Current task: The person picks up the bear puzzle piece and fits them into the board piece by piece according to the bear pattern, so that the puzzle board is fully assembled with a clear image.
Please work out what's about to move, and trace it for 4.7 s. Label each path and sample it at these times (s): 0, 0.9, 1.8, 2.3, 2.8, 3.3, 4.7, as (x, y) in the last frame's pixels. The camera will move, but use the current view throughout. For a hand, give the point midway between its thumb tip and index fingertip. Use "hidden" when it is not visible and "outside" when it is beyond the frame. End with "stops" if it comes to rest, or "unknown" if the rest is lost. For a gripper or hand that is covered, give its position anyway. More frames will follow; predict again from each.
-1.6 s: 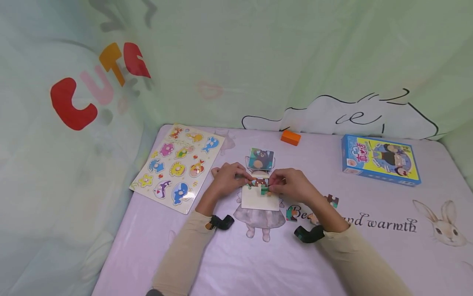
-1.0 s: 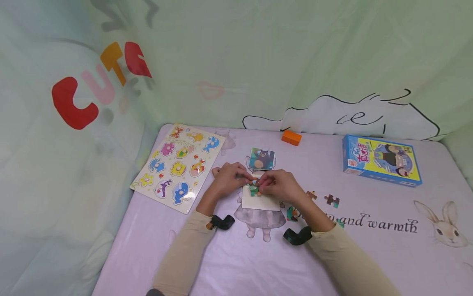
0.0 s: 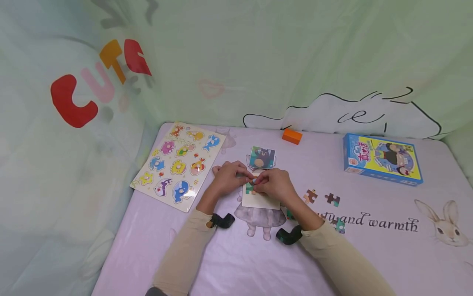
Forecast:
left hand: (261, 178) (262, 180) (262, 180) (260, 185) stops
right hand: (265, 187) (267, 187) (267, 188) (265, 186) (265, 185) (265, 184) (292, 184)

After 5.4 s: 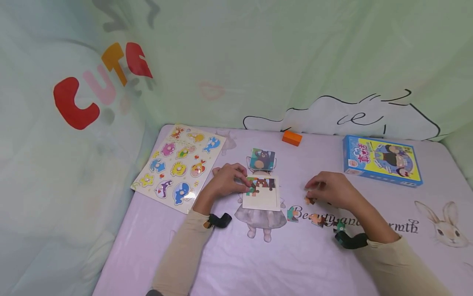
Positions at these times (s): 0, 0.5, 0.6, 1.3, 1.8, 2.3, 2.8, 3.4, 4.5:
orange-brown jigsaw center piece: (310, 199) (310, 199) (310, 199) (310, 199) (303, 196) (296, 192) (284, 190) (270, 188) (260, 191)
right hand: (316, 192) (320, 196) (320, 196) (323, 196) (318, 193) (308, 187) (296, 184) (282, 182) (274, 185)

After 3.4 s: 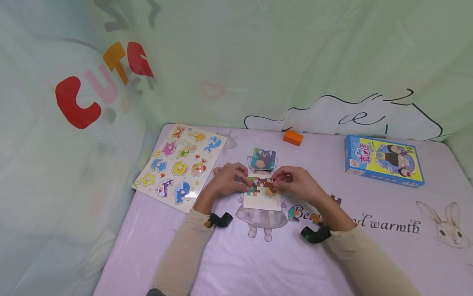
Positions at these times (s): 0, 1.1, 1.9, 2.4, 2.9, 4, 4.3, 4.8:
orange-brown jigsaw center piece: (271, 188) (261, 191) stops
right hand: (283, 182) (275, 184) (275, 186) (276, 185) (278, 185) (277, 188) stops

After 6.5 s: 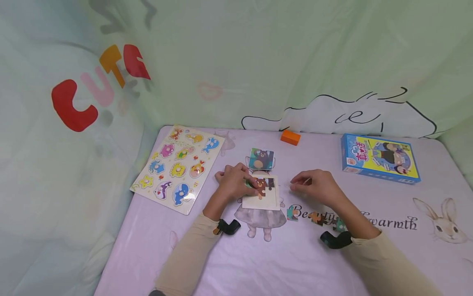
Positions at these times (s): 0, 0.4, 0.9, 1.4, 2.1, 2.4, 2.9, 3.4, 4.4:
dark brown and teal jigsaw edge piece: (332, 199) (332, 199) (331, 199) (331, 198) (331, 198) (328, 197) (317, 194) (303, 190) (280, 190)
right hand: (302, 186) (322, 189) (338, 195) (341, 198) (340, 199) (338, 196) (327, 191) (315, 187) (293, 186)

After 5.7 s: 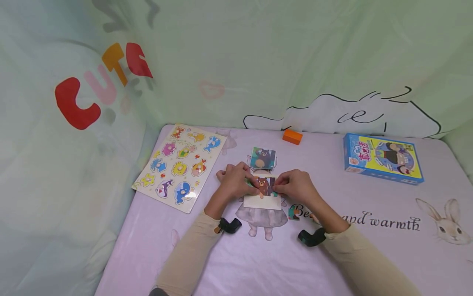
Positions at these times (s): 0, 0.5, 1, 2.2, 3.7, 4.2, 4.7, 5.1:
left hand: (269, 189) (269, 189) (273, 188) (279, 188) (279, 188) (277, 187) (269, 186) (264, 186)

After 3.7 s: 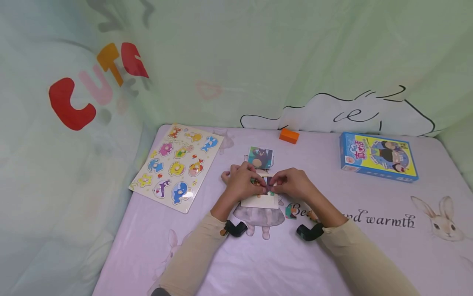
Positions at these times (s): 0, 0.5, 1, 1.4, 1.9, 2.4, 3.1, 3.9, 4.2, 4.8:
teal and orange jigsaw corner piece: (292, 211) (292, 211) (292, 211) (292, 211) (292, 211) (292, 211) (292, 211) (291, 207) (288, 205) (281, 202)
left hand: (276, 187) (274, 186) (266, 185) (261, 185) stops
right hand: (281, 187) (282, 187) (281, 187) (282, 187) (294, 194) (300, 207) (300, 210) (301, 204) (298, 202) (291, 198)

